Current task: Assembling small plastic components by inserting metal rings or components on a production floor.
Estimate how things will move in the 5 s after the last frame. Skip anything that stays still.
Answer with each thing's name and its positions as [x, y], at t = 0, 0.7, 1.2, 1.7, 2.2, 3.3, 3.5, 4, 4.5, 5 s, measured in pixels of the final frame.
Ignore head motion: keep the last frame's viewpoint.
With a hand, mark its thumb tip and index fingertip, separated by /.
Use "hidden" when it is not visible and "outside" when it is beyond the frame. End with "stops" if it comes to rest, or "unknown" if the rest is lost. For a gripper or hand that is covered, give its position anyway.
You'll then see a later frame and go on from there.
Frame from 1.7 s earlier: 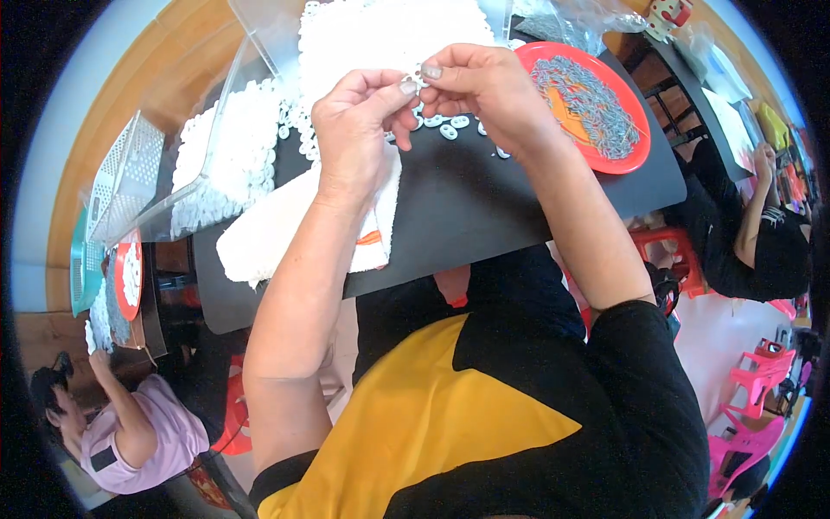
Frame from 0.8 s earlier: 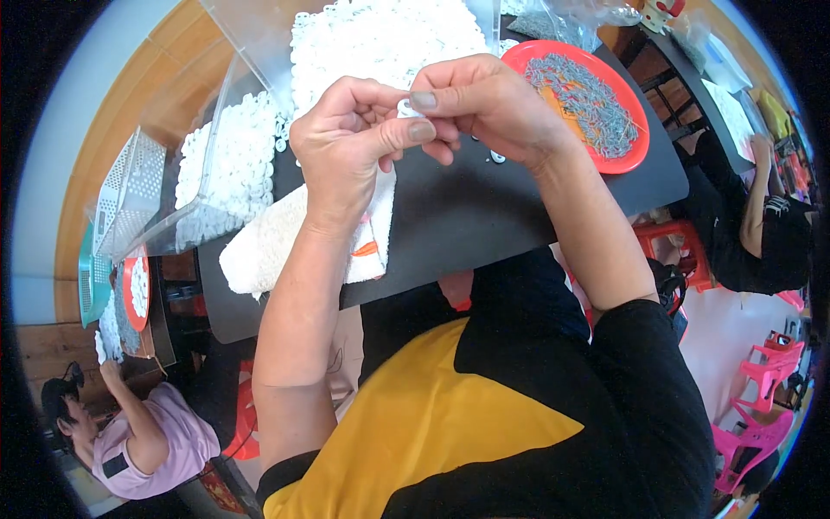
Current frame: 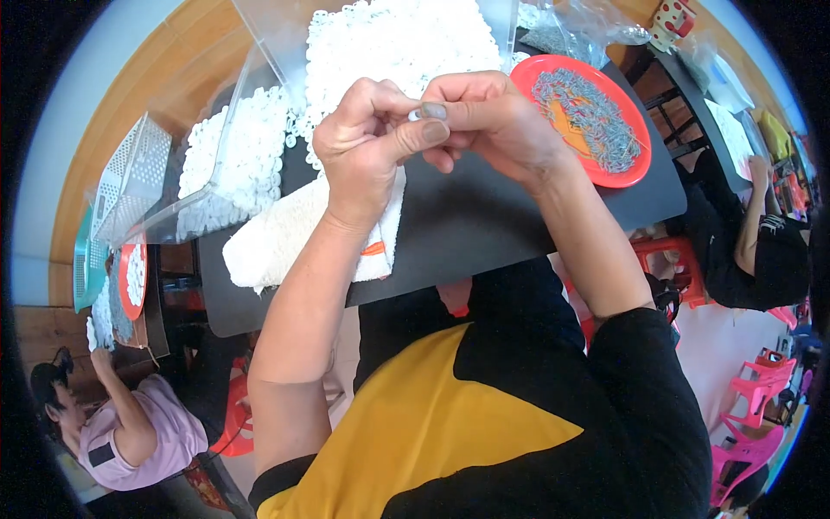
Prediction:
white oval plastic piece: [415, 114] [428, 105] [358, 26] hidden hidden hidden hidden hidden hidden hidden
white oval plastic piece: hidden hidden hidden hidden hidden [447, 134] [441, 130] [435, 116] [433, 115] [440, 119]
small metal wire clip: hidden hidden hidden hidden hidden hidden hidden hidden [590, 107] [566, 105]
left hand: [442, 125]/[417, 115] [439, 113]/[426, 100] [390, 87]/[384, 82] [390, 90]/[386, 88] [398, 96]/[396, 95] [441, 122]/[446, 134] [437, 119]/[442, 124] [424, 117]/[436, 109] [424, 110]/[432, 110] [431, 115]/[436, 114]
right hand: [434, 102]/[434, 130] [439, 90]/[440, 115] [359, 33]/[376, 45] [427, 62]/[432, 59] [465, 119]/[456, 115] [486, 137]/[483, 130] [573, 110]/[575, 103] [597, 118]/[597, 112] [596, 112]/[594, 107] [571, 106]/[566, 98]

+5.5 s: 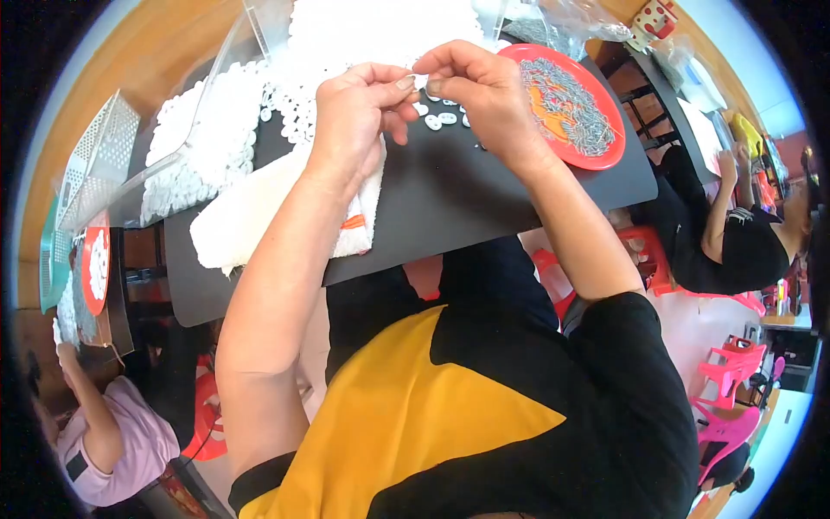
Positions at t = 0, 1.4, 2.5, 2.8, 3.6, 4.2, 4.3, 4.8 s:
left hand: [409, 79]/[413, 80] [404, 83]/[407, 84] [408, 88]/[410, 94] [406, 86]/[410, 92] [391, 80]/[394, 84] stops
right hand: [434, 84]/[420, 74] [430, 80]/[429, 77] [433, 75]/[433, 80] [430, 78]/[431, 77] [454, 78]/[456, 81] [464, 113]/[456, 107] [462, 115]/[456, 109] [457, 125]/[451, 118]

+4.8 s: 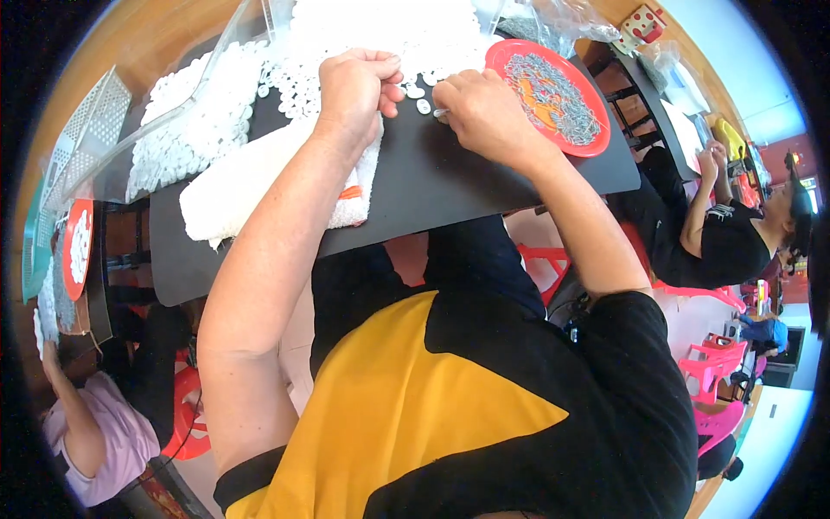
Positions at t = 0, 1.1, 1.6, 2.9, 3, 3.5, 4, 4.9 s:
white oval plastic piece: hidden hidden hidden [391, 54] [396, 54] [401, 48] [408, 47] [408, 55]
left hand: [395, 59]/[398, 64] [334, 38]/[337, 39] [358, 41]/[364, 43] [387, 52]/[387, 55] [389, 52]/[388, 56] [392, 47]/[394, 47] [421, 56]/[416, 37] [429, 64]/[408, 54]
right hand: [451, 111]/[446, 103] [374, 136]/[370, 130] [405, 45]/[403, 46] [415, 41]/[409, 34] [413, 44]/[407, 38] [418, 37]/[405, 44] [427, 38]/[416, 57] [425, 46]/[418, 73]

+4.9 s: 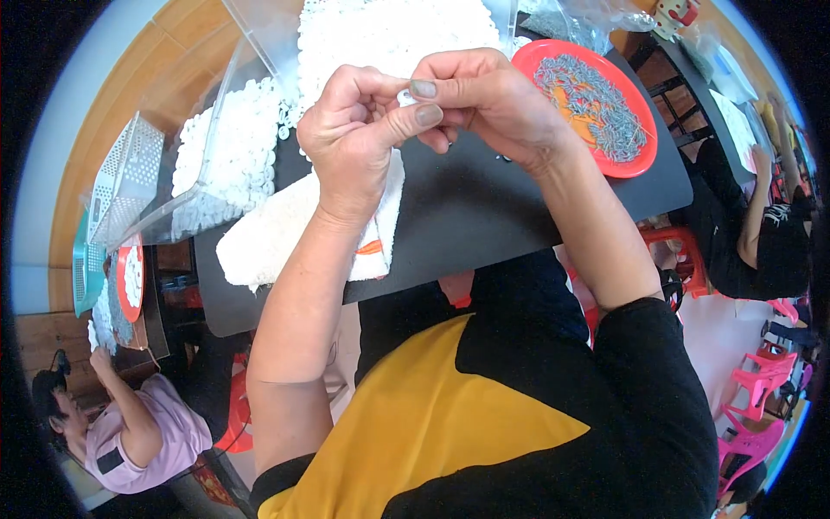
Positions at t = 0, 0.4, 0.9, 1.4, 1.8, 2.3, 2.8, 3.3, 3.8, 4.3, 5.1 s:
white oval plastic piece: [406, 97] [406, 90] [418, 93] [421, 21] hidden hidden hidden hidden hidden hidden hidden
left hand: [430, 103]/[406, 95] [434, 99]/[413, 79] [432, 104]/[411, 87] [406, 84]/[388, 73] [372, 79]/[369, 77] [419, 121]/[435, 116] [426, 124]/[427, 124] [424, 126]/[420, 125] [423, 115]/[422, 106] stops
right hand: [420, 85]/[422, 114] [421, 75]/[421, 104] [427, 72]/[429, 98] [416, 18]/[411, 36] [173, 247]/[168, 216] [569, 496]/[490, 492] [508, 104]/[489, 94] unknown

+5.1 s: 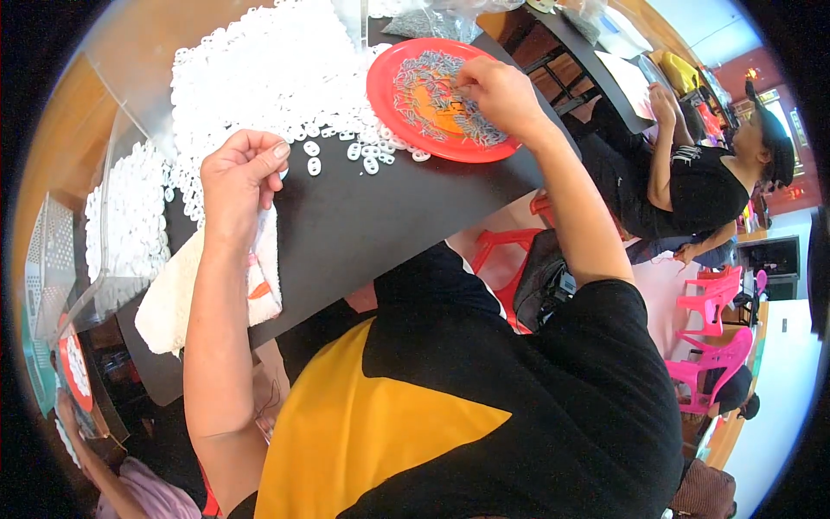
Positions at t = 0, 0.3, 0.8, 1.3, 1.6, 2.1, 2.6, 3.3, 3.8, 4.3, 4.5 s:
small metal wire clip: hidden hidden hidden hidden hidden hidden hidden hidden [411, 98] [281, 125] [283, 122]
left hand: [284, 144]/[281, 145] [291, 149]/[287, 149] [292, 151]/[288, 150] [289, 152]/[286, 151] [290, 149]/[288, 151] [291, 150]/[288, 152] [293, 150]/[291, 151] [279, 150]/[279, 151] [285, 149]/[287, 150] [274, 132]/[278, 132] [273, 131]/[277, 130]
right hand: [467, 91]/[463, 85] [472, 99]/[467, 92] [477, 98]/[474, 94] [483, 96]/[481, 90] [481, 101]/[480, 95] [454, 106]/[449, 92] [441, 109]/[440, 100] [437, 105]/[436, 99] [408, 102]/[407, 105] [288, 124]/[282, 121] [291, 125]/[282, 118]

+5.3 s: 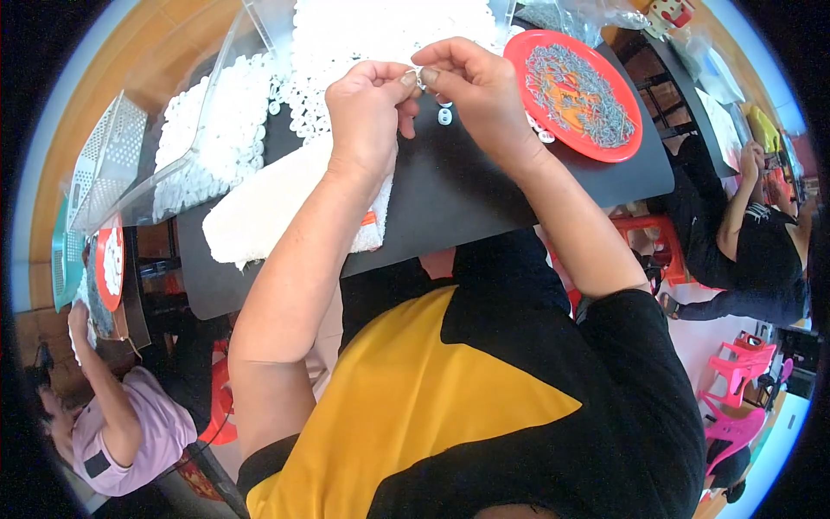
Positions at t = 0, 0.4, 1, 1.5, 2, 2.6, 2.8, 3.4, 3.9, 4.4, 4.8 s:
left hand: [410, 75]/[413, 76] [407, 73]/[409, 74] [416, 81]/[419, 86] [409, 73]/[413, 77] [416, 80]/[419, 83] [419, 74]/[420, 83] [398, 71]/[399, 77] [386, 53]/[389, 55] [372, 58]/[378, 64] stops
right hand: [428, 70]/[420, 61] [436, 71]/[435, 69] [431, 81]/[434, 85] [433, 72]/[433, 78] [438, 74]/[440, 80] [437, 76]/[436, 79] [419, 166]/[413, 156] [694, 374]/[676, 388] outside outside [606, 464]/[543, 463]

